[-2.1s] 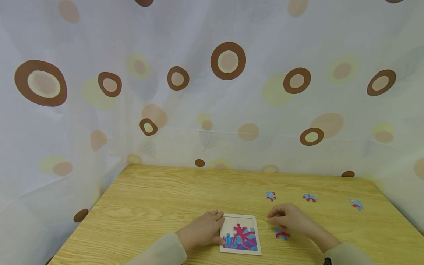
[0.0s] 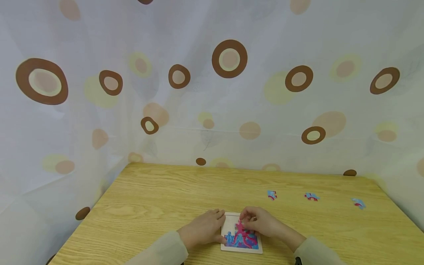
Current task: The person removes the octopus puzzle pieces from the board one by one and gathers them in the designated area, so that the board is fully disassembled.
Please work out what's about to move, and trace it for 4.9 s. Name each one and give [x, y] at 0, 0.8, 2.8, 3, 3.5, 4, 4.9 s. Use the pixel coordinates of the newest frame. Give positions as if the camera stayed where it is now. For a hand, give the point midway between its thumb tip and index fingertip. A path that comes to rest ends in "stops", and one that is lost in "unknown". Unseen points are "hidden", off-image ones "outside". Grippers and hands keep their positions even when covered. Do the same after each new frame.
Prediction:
red octopus center puzzle piece: [240, 227] [257, 223] [332, 236] stops
right hand: [244, 218] [262, 214] [325, 217] [314, 212] [281, 211] [258, 226] [251, 228]

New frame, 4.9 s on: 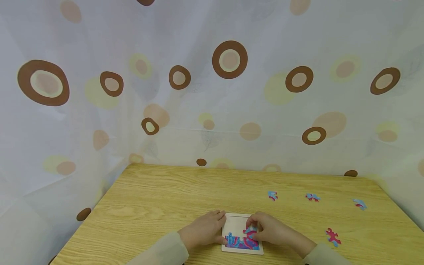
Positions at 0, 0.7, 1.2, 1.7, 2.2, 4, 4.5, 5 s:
blue and red edge puzzle piece: [251, 232] [251, 232] [252, 231] [253, 231] [259, 223] hidden hidden [387, 244]
right hand: [251, 228] [255, 231] [255, 232] [255, 230] [264, 218] unknown

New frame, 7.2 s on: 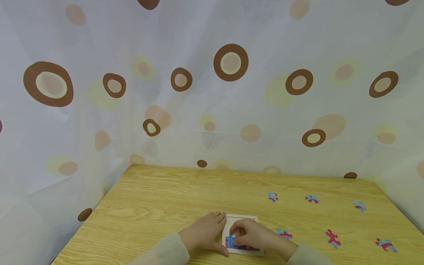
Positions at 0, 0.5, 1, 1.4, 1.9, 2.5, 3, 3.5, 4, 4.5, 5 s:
blue corner puzzle piece: [230, 241] [230, 241] [232, 240] [235, 240] [277, 257] hidden hidden hidden hidden hidden hidden
right hand: [235, 234] [235, 231] [235, 229] [240, 227] [278, 243] outside [294, 262] [267, 237] [247, 234] stops

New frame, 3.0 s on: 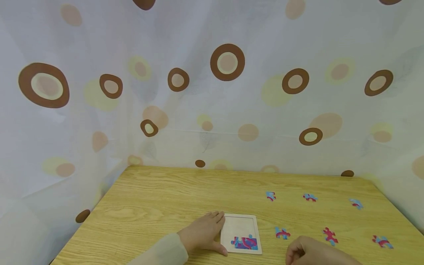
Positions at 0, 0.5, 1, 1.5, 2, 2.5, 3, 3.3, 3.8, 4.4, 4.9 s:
purple and blue edge puzzle piece: [239, 243] [239, 243] [239, 243] [239, 243] [239, 243] [239, 243] [245, 238] [256, 233] [302, 244] hidden hidden
right hand: [292, 260] [265, 236] [245, 233] [245, 235] [245, 235] [246, 232] [253, 229] [265, 225] [308, 234] [347, 264] outside

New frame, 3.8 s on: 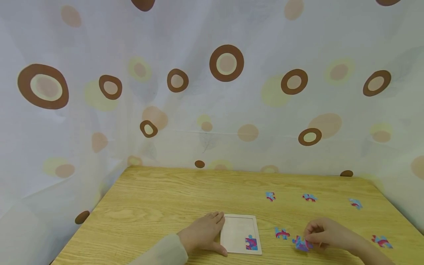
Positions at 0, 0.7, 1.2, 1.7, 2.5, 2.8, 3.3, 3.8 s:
right hand: [308, 234] [346, 264] outside [329, 244] [259, 232] [255, 235] [255, 231] [255, 230]

